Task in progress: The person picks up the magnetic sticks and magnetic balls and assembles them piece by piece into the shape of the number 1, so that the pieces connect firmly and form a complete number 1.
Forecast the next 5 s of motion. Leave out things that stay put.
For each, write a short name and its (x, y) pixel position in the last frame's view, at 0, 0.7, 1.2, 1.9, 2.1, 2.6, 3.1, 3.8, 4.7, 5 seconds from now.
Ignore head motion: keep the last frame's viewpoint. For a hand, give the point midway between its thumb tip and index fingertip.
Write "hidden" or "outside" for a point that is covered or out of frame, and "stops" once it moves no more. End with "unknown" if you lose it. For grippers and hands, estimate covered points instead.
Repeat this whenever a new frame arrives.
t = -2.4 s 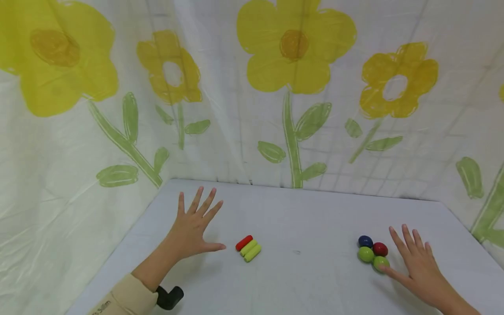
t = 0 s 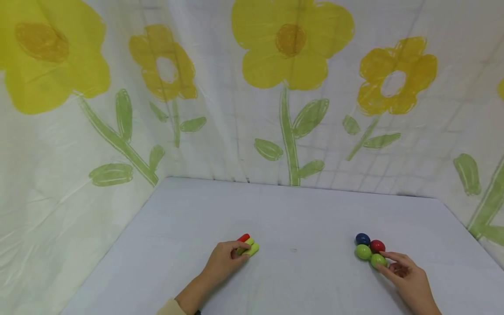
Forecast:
lime green magnetic stick: (251, 251) (251, 257) (252, 259) (259, 262) (262, 264) (268, 266) (272, 266) (281, 269) (290, 269) (292, 267)
green magnetic ball: (378, 262) (378, 261) (378, 261) (379, 261) (379, 261) (378, 262) (375, 265) (357, 270) (324, 252) (313, 244)
left hand: (247, 253) (249, 260) (251, 261) (256, 264) (259, 264) (266, 265) (271, 266) (278, 268) (287, 268) (290, 267)
right hand: (375, 258) (376, 260) (376, 260) (378, 260) (378, 260) (378, 261) (375, 264) (353, 268) (319, 252) (307, 243)

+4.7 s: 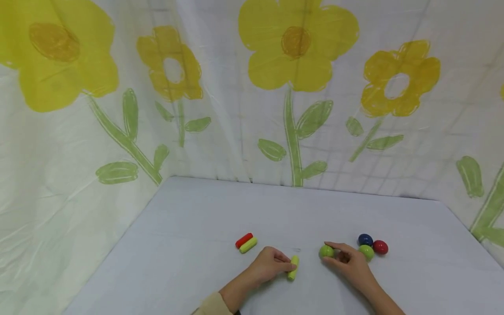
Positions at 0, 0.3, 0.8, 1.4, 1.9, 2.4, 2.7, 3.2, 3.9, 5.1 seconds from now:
green magnetic ball: (327, 252) (316, 244) (304, 236) (303, 236) (301, 238) (299, 241) stops
right hand: (322, 252) (310, 243) (298, 235) (299, 232) (298, 236) (296, 239) (295, 241) (295, 241) (296, 241) (330, 245)

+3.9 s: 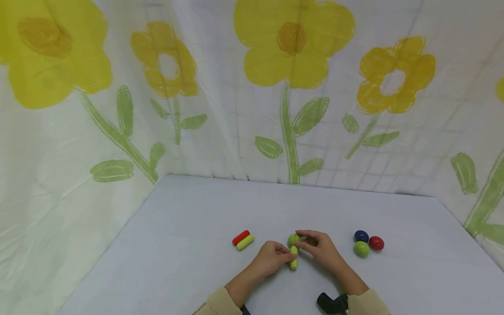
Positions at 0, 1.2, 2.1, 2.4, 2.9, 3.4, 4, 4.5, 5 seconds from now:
right hand: (292, 238) (326, 242) (364, 242) (365, 243) (365, 245) (363, 250) (359, 251) (358, 250) unknown

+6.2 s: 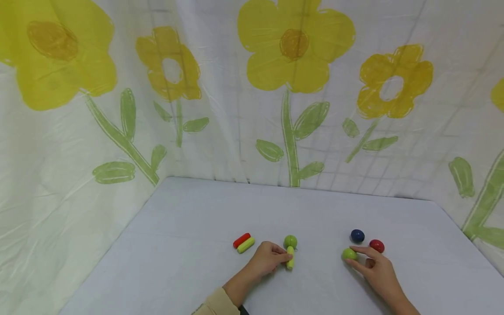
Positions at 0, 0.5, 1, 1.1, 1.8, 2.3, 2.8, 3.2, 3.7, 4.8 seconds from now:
green magnetic ball: (350, 255) (337, 256) (328, 260) (327, 261) (304, 275) (295, 280) (291, 281) (292, 275) stops
left hand: (287, 258) (288, 258) (288, 258) (288, 258) (288, 258) (288, 258) (289, 258) (289, 258) (286, 254) (244, 243)
right hand: (346, 255) (335, 256) (326, 261) (324, 262) (300, 275) (291, 278) (286, 281) (288, 275) stops

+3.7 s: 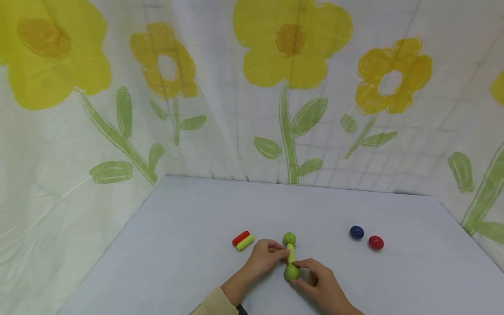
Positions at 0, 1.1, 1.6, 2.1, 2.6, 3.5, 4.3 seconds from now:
lime green magnetic stick: (245, 242) (247, 242) (246, 242) (248, 247) (250, 251) (253, 254) (260, 255)
left hand: (285, 251) (243, 241) (243, 244) (245, 247) (248, 250) (251, 257) (258, 257)

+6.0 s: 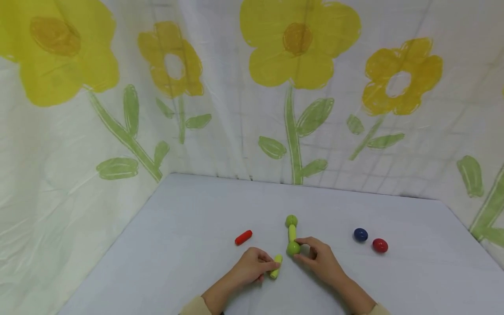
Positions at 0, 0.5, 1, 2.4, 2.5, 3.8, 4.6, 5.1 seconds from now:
lime green magnetic stick: (276, 267) (280, 262) (284, 256) (287, 255) (287, 255) (291, 257) stops
green magnetic ball: (294, 249) (292, 241) stops
left hand: (274, 267) (279, 262) (283, 257) (285, 256) (285, 256) stops
right hand: (291, 249) (290, 242) (289, 240) (290, 239) (290, 239) (291, 239) (290, 240) (296, 237)

